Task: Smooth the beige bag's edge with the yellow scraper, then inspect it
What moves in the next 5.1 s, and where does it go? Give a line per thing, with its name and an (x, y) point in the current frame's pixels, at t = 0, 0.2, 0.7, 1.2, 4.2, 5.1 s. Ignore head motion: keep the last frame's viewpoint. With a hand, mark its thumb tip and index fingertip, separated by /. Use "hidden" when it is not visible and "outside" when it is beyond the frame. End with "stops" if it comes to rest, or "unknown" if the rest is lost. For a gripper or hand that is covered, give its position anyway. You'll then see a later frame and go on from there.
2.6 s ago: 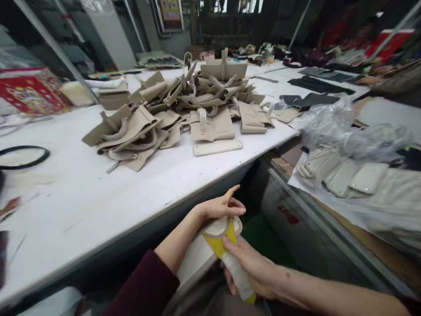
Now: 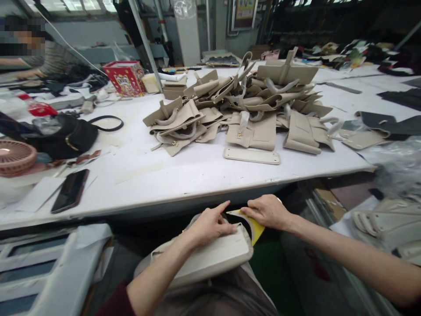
yellow scraper with taped handle: (255, 221) (253, 219) (253, 219) (253, 222) (151, 240) (165, 243)
beige handbag: (204, 257) (205, 258) (206, 258) (203, 258) (209, 248) (212, 252)
left hand: (237, 230)/(230, 202) (237, 230)/(235, 207) (236, 229)/(241, 217) (236, 227)/(231, 229) (132, 257)/(145, 246) (138, 269)/(153, 268)
right hand: (242, 210)/(255, 216) (235, 212)/(249, 213) (233, 214)/(246, 214) (234, 214)/(246, 218) (129, 264)/(149, 243) (136, 259)/(161, 249)

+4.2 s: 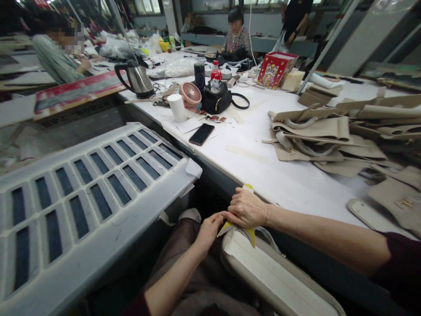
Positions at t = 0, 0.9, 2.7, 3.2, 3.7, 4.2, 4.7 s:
yellow scraper with taped handle: (243, 217) (256, 232) (222, 284) (226, 280) (230, 276) (243, 288) (255, 298)
beige handbag: (276, 276) (286, 288) (280, 275) (280, 275) (280, 275) (284, 281) (284, 283)
left hand: (226, 214)/(229, 213) (236, 232)/(239, 240) unknown
right hand: (224, 217)/(237, 216) (232, 221)/(244, 231) (220, 260)/(211, 258) unknown

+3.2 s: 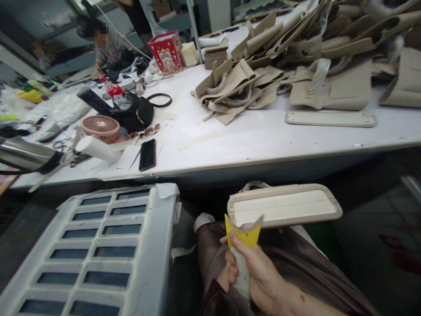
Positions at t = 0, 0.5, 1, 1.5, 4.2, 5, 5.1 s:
yellow scraper with taped handle: (246, 258) (244, 254) (256, 254) (265, 249) (276, 137) stops
beige handbag: (283, 206) (283, 206) (287, 209) (287, 210) (266, 198) stops
beige base panel with studs: (330, 118) (330, 118) (330, 118) (330, 118) (339, 137) (293, 223) (293, 222)

